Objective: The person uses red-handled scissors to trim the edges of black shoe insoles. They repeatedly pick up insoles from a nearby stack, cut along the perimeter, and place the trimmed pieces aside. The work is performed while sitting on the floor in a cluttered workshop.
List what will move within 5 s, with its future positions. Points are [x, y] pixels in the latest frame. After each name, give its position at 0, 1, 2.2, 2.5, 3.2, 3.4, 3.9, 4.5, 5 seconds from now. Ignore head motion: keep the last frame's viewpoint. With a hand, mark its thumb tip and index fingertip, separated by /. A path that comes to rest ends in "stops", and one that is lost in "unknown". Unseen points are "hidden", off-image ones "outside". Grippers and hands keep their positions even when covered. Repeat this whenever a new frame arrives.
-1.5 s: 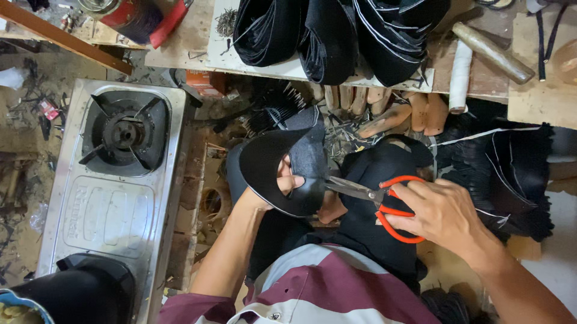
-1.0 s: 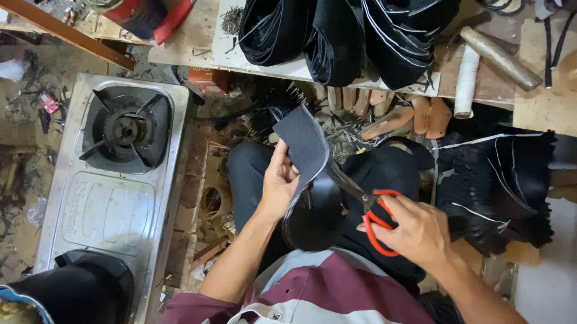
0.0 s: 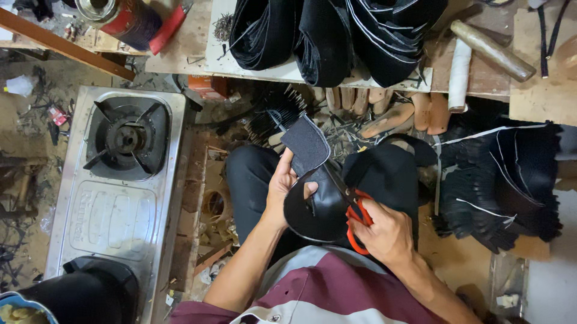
red-handled scissors: [350, 198] [365, 187] [365, 210] [361, 205] [361, 202] [361, 202] [364, 199] [374, 196] [380, 194]
black shoe piece: [316, 183] [333, 200] [304, 224] [304, 227] [311, 211] [310, 211] [284, 183] [294, 177] [300, 175]
left hand: [317, 186]/[301, 140] [320, 184]/[318, 161] [311, 189]/[304, 158] [316, 195]/[311, 164] [321, 195]/[315, 165] [317, 196]/[313, 165] [313, 191]/[305, 154] [308, 198]/[308, 153] [311, 195]/[311, 154]
right hand: [349, 218]/[355, 198] [348, 217]/[354, 200] [358, 236]/[373, 207] [360, 229]/[370, 199] [361, 225]/[369, 198] [362, 223]/[367, 201] [362, 220]/[373, 196] [374, 223]/[389, 189] [382, 218]/[395, 192]

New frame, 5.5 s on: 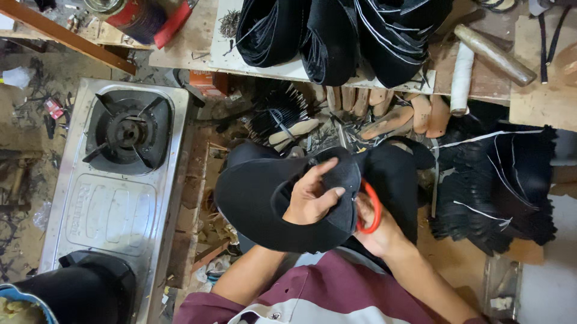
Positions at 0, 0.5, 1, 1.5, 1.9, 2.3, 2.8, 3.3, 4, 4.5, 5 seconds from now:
red-handled scissors: [366, 196] [391, 171] [438, 163] [442, 170] outside [433, 220] [389, 180] hidden hidden [477, 198] [369, 156]
black shoe piece: [287, 200] [310, 181] [368, 154] [372, 172] [484, 185] [419, 217] [424, 182] [426, 173] hidden hidden hidden
black shoe piece: hidden hidden hidden hidden hidden hidden hidden hidden outside [253, 99] [320, 208]
left hand: [341, 194]/[338, 162] [326, 189]/[336, 177] [315, 187]/[298, 155] [326, 197]/[332, 184] [279, 179]/[280, 162] [274, 174]/[274, 165] [283, 165]/[283, 157] [297, 154]/[296, 145] [290, 64]/[281, 50] [242, 121]/[269, 124] [299, 169]/[303, 160]
right hand: [358, 198]/[346, 195] [377, 183]/[374, 173] [419, 168]/[420, 162] [423, 166]/[430, 167] [530, 239]/[550, 221] [424, 221]/[434, 211] [381, 178]/[392, 165] [393, 178]/[400, 168] [422, 220]/[434, 208] [444, 193]/[462, 183] [360, 179]/[357, 169]

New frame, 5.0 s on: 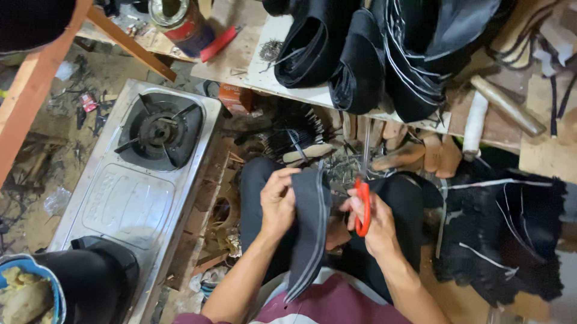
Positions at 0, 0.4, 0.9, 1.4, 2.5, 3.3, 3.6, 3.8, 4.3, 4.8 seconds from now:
red-handled scissors: [363, 182] [359, 197] [375, 197] [372, 229] [361, 228] [351, 229] [351, 227] [358, 232] [373, 219] [369, 238]
black shoe piece: [309, 225] [307, 223] [315, 220] [317, 199] [327, 186] [323, 201] [325, 202] [319, 201] [327, 232] [299, 214]
left hand: [295, 184]/[300, 176] [312, 196]/[318, 186] [331, 221]/[331, 191] [314, 201]/[310, 161] [321, 198]/[307, 162] [318, 202]/[309, 170] [321, 205]/[312, 172] [323, 209]/[315, 174] [322, 211]/[320, 187] [312, 204]/[303, 174]
right hand: [352, 203]/[351, 193] [341, 218]/[349, 206] [354, 219]/[364, 207] [367, 256]/[384, 228] [357, 249]/[374, 228] [344, 243]/[356, 229] [347, 242]/[355, 228] [349, 240]/[349, 235] [356, 238]/[365, 226] [358, 264]/[376, 239]

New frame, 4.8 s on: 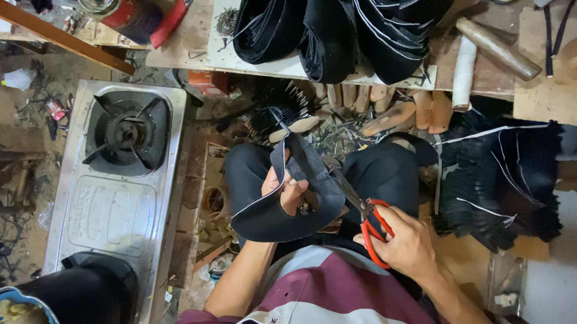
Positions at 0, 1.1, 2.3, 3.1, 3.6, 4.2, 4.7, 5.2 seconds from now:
red-handled scissors: [365, 209] [361, 206] [361, 201] [358, 196] [368, 191] [378, 195] [368, 182] [406, 173]
black shoe piece: [290, 193] [301, 199] [313, 206] [310, 200] [286, 190] [282, 188] [287, 186] [317, 203]
left hand: [302, 181]/[289, 151] [308, 190]/[303, 158] [315, 189]/[306, 164] [314, 185]/[307, 160] [313, 187]/[313, 157] [307, 192]/[313, 158] [333, 189]/[326, 159] [292, 169]/[312, 164]
right hand: [357, 237]/[373, 209] [361, 228]/[373, 202] [358, 224]/[369, 203] [358, 217]/[365, 197] [363, 217]/[383, 193] [384, 220]/[397, 189] [359, 202]/[354, 197] [386, 213]/[381, 190]

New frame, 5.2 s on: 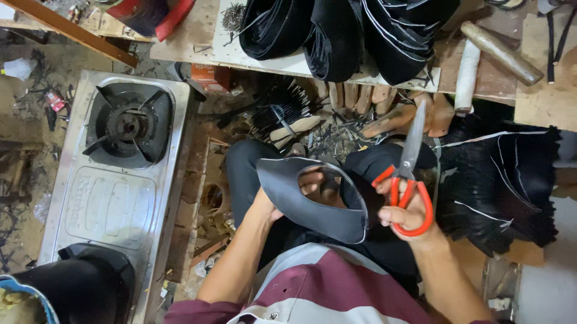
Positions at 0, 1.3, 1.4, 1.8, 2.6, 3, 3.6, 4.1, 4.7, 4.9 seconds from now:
red-handled scissors: [405, 173] [408, 152] [408, 151] [420, 171] [395, 281] [388, 278] [412, 258] [437, 237] [456, 205] [406, 178]
black shoe piece: [316, 200] [353, 204] [351, 201] [364, 198] [415, 290] [415, 282] hidden hidden hidden hidden
black shoe piece: hidden hidden hidden hidden hidden hidden [304, 19] [304, 19] [289, 173] [335, 217]
left hand: [291, 166]/[311, 162] [334, 178]/[338, 184] [330, 173]/[336, 178] [346, 217]/[346, 218] [327, 242]/[336, 233] [343, 247]/[349, 238] [315, 117]/[309, 97] [287, 80]/[281, 60] [301, 133]/[302, 120] [338, 172]/[341, 159]
right hand: [383, 213]/[379, 190] [382, 180]/[386, 164] [382, 179]/[385, 164] [390, 200]/[397, 182] [399, 276]/[407, 272] [391, 267]/[391, 271] [417, 245]/[413, 229] [422, 228]/[430, 216] [428, 206]/[442, 198] [385, 199]/[394, 188]

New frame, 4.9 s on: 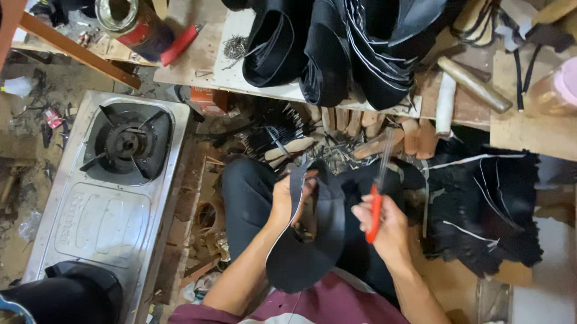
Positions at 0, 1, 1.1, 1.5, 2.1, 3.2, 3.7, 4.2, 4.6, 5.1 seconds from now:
red-handled scissors: [377, 191] [370, 221] [372, 218] [374, 215] [368, 216] [346, 215] [356, 217] [361, 208] [363, 226] [360, 225]
black shoe piece: [308, 229] [296, 205] [300, 202] [297, 201] [314, 200] [308, 204] [301, 205] [319, 222] [309, 220] [313, 218]
left hand: [311, 183]/[314, 171] [304, 204]/[309, 165] [304, 204]/[309, 164] [303, 205]/[311, 164] [310, 190]/[304, 155] [316, 203]/[314, 163] [317, 203]/[312, 165] [313, 204]/[312, 177] [309, 201]/[301, 173] [311, 205]/[303, 175]
right hand: [357, 212]/[366, 200] [373, 246]/[385, 215] [377, 243]/[389, 213] [383, 238]/[390, 207] [366, 241]/[378, 212] [345, 230]/[351, 216] [347, 229]/[347, 224] [345, 228]/[357, 213] [355, 249]/[368, 227] [353, 251]/[367, 220]

